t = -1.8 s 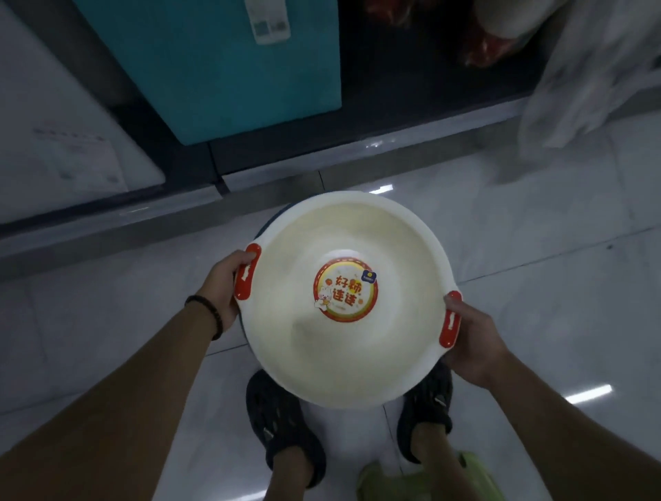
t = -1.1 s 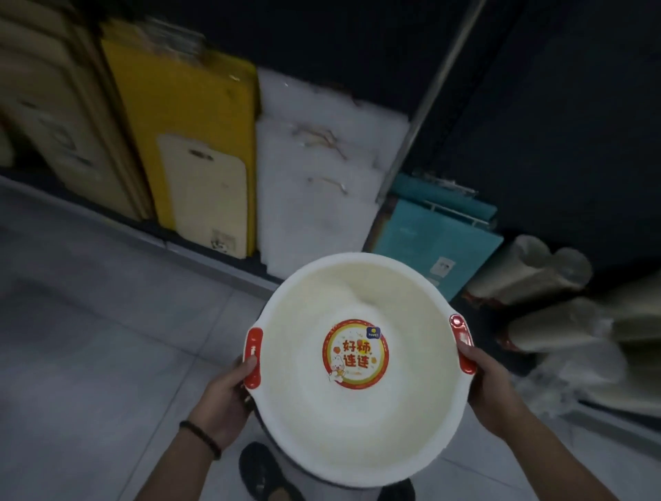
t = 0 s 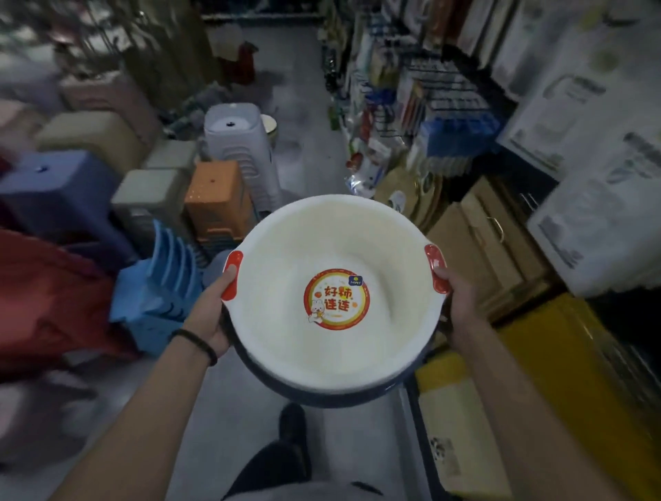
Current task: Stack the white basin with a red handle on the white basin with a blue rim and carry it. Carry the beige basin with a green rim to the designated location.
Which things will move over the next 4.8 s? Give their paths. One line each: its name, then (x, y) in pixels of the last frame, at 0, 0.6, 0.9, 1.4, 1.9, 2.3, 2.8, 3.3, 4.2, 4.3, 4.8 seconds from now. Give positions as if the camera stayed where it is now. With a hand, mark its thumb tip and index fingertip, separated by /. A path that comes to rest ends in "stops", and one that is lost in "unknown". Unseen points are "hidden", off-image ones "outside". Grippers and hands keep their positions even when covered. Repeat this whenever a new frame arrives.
white red-handled basin nested in a blue-rimmed basin: (335, 297) (313, 137) (314, 95) (302, 56) (291, 36) (271, 39) (259, 77) (253, 112) (248, 73) (248, 73) hidden
left hand: (241, 267)/(258, 270) (252, 112)/(262, 121) (265, 75)/(271, 81) (264, 43)/(267, 51) (263, 22)/(261, 36) (254, 40)/(251, 52) (251, 82)/(249, 88) (252, 118)/(252, 122) (233, 54)/(233, 60) (232, 42)/(232, 48) (267, 20)/(268, 26)
right hand: (434, 266)/(424, 277) (373, 105)/(369, 116) (361, 67)/(357, 78) (335, 36)/(332, 43) (315, 18)/(315, 27) (282, 23)/(281, 28) (258, 63)/(261, 68) (253, 102)/(251, 104) (229, 53)/(228, 58) (225, 40)/(225, 45) (256, 15)/(253, 21)

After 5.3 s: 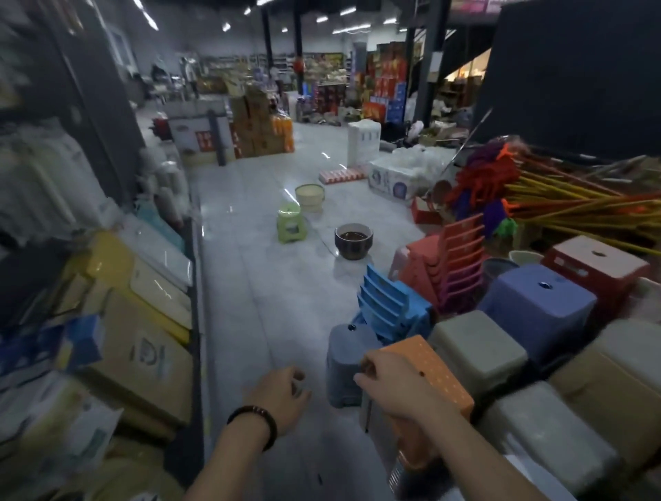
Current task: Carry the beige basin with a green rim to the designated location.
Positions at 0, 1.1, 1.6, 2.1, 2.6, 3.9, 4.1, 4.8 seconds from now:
beige basin with green rim: (310, 196) (310, 196) (310, 196) (310, 196) (310, 196) (311, 196) (311, 198) (329, 157)
left hand: (311, 391)/(304, 380) (271, 183)/(270, 185) (280, 156)/(279, 159) (293, 146)/(292, 150) (304, 144)/(303, 146) (297, 189)/(298, 193) (297, 191)/(298, 195) (315, 147)/(318, 152)
right hand: (358, 373)/(363, 375) (291, 181)/(294, 182) (297, 155)/(300, 157) (307, 144)/(311, 146) (318, 144)/(321, 148) (323, 189)/(322, 195) (324, 191)/(322, 196) (342, 149)/(342, 156)

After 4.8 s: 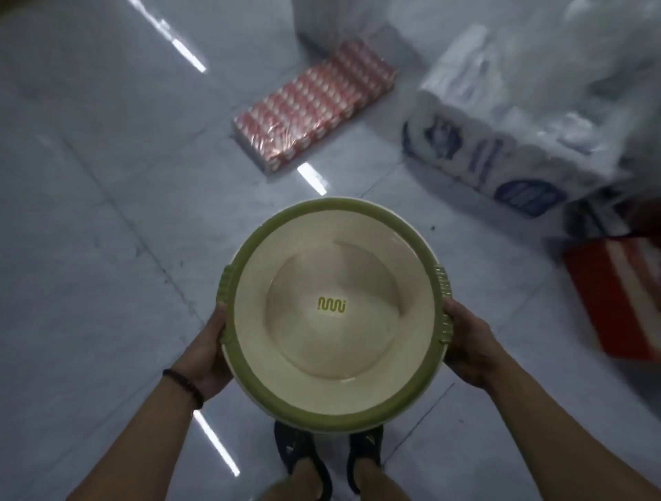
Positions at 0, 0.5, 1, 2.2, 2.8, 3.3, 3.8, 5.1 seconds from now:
beige basin with green rim: (334, 314) outside hidden hidden hidden hidden hidden hidden
left hand: (225, 301)/(257, 302) outside unknown

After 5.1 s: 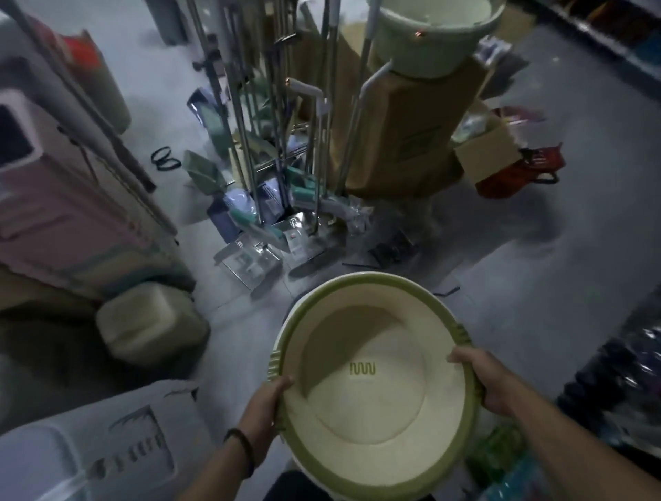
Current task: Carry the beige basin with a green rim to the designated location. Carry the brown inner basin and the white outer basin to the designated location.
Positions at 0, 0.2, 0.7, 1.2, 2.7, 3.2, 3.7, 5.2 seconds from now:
beige basin with green rim: (374, 386) (361, 344) (341, 328) stops
left hand: (291, 375)/(300, 380) (297, 352)/(302, 353) (306, 347)/(309, 349) (294, 342)/(291, 348) unknown
right hand: (448, 361)/(440, 361) (411, 319)/(409, 322) (374, 304)/(372, 309) (350, 284)/(354, 288) unknown

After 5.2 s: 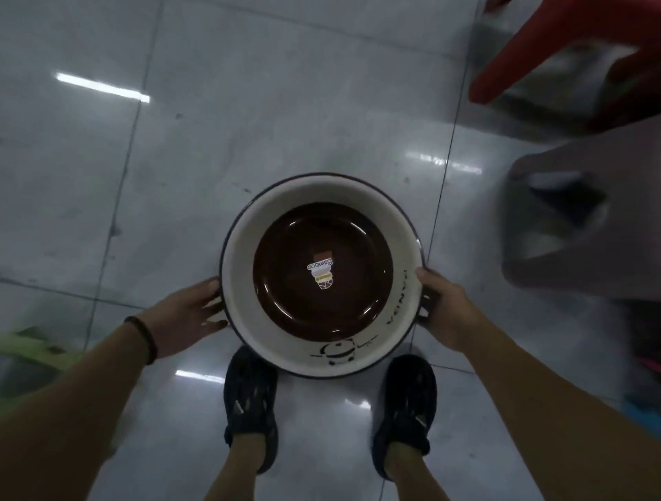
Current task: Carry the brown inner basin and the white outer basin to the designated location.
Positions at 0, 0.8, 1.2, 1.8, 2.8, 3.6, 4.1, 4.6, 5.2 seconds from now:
brown and white panda basin: (322, 275) (374, 263) hidden hidden hidden hidden hidden hidden outside
left hand: (226, 290)/(236, 283) (227, 238)/(261, 255) unknown
right hand: (409, 274)/(404, 276) (590, 273)/(512, 288) unknown

